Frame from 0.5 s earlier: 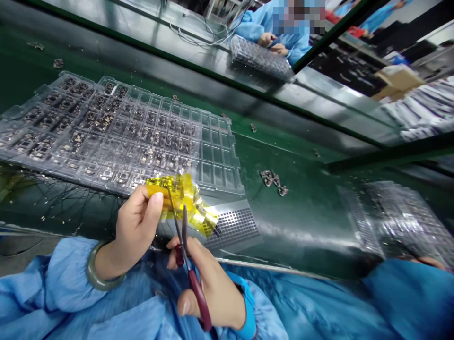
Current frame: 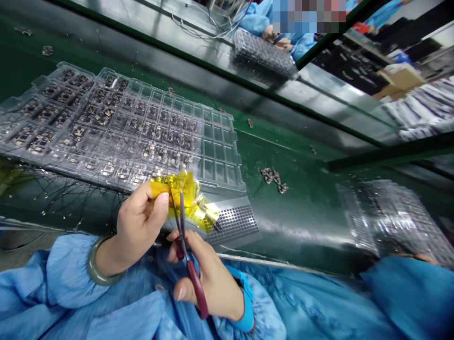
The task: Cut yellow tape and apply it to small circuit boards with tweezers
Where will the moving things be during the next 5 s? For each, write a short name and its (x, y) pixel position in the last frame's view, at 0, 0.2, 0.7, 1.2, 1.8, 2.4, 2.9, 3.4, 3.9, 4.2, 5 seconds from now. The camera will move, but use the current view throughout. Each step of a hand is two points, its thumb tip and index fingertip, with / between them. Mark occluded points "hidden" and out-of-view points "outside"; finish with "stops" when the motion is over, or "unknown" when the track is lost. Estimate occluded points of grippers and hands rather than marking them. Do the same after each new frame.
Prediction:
red-handled scissors: (186, 253) (184, 249) (183, 247) (181, 242) (184, 237) (190, 235) (190, 232) (196, 240) (185, 248) (183, 242) (183, 239)
left hand: (164, 194)/(162, 204) (165, 194)/(162, 205) (165, 194)/(163, 206) (163, 192)/(160, 205) (169, 199)/(170, 210) (178, 211)/(176, 222) (175, 214)/(177, 224) (172, 210)/(171, 221) (173, 200)/(170, 209) (176, 201)/(170, 211) (176, 201)/(175, 211)
right hand: (175, 306)/(167, 242) (172, 292)/(166, 241) (171, 288)/(166, 241) (166, 282)/(167, 246) (173, 277)/(169, 243) (182, 274)/(175, 246) (182, 267)/(181, 253) (195, 283)/(173, 238) (175, 295)/(167, 240) (172, 284)/(165, 237) (166, 280)/(169, 240)

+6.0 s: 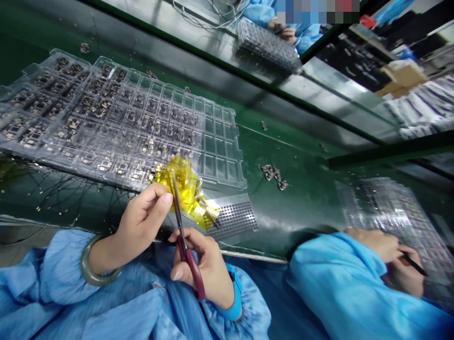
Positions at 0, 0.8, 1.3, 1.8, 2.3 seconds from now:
left hand: (171, 193)/(170, 209) (177, 202)/(174, 218) (172, 194)/(172, 208) (171, 197)/(171, 210) (176, 202)/(174, 216)
right hand: (167, 280)/(169, 245) (174, 274)/(167, 237) (171, 278)/(166, 239) (166, 274)/(164, 237) (171, 272)/(171, 244)

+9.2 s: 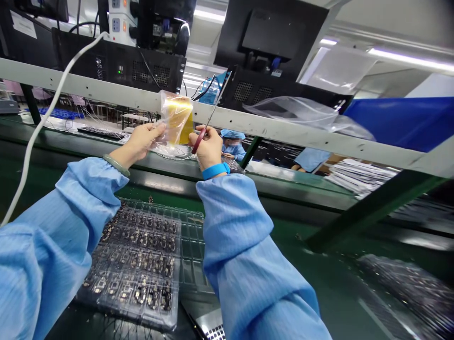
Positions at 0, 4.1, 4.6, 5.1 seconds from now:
red-handled scissors: (204, 130) (222, 270) (220, 263) (216, 260)
right hand: (189, 135)/(194, 129) (199, 270)/(207, 264) (198, 263)/(205, 258) (195, 260)/(203, 255)

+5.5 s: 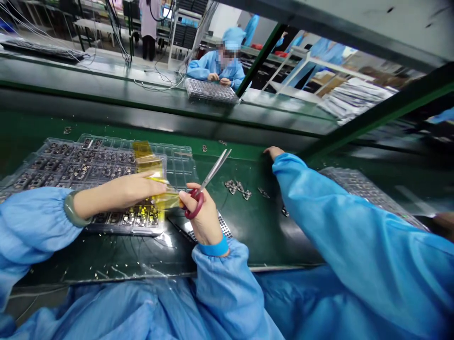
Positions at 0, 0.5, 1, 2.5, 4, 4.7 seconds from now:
red-handled scissors: (203, 189) (190, 190) (217, 200) (200, 272) (195, 265) (196, 262)
wide yellow tape sheet: (162, 192) (154, 208) (138, 240) (147, 227) (143, 232) (144, 237)
long yellow tape strip: (146, 162) (162, 180) stops
right hand: (180, 192)/(188, 185) (173, 199)/(181, 191) (190, 227)/(191, 200) (201, 302)/(184, 270) (189, 290)/(182, 270) (190, 287)/(181, 265)

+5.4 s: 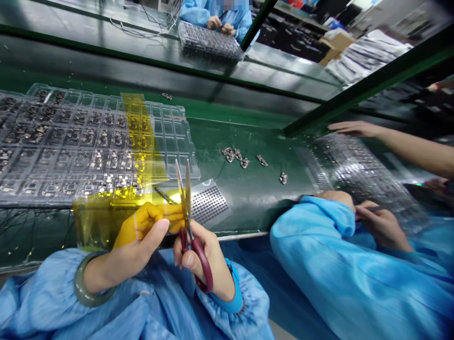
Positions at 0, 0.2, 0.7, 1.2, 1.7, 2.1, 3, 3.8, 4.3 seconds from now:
red-handled scissors: (189, 230) (189, 230) (190, 229) (182, 250) (178, 245) (177, 241) (176, 233) (175, 225) (177, 224)
left hand: (166, 216)/(171, 214) (166, 219)/(170, 213) (166, 227)/(169, 219) (160, 202)/(166, 208) (160, 202)/(166, 209) (159, 202)/(166, 207) (167, 214)/(176, 218) (168, 220)/(172, 234) (167, 221)/(170, 220)
right hand: (181, 260)/(172, 238) (179, 260)/(172, 240) (180, 260)/(170, 236) (180, 294)/(164, 247) (172, 283)/(160, 241) (167, 277)/(162, 243) (167, 269)/(161, 240) (163, 260)/(165, 243) (168, 252)/(168, 241)

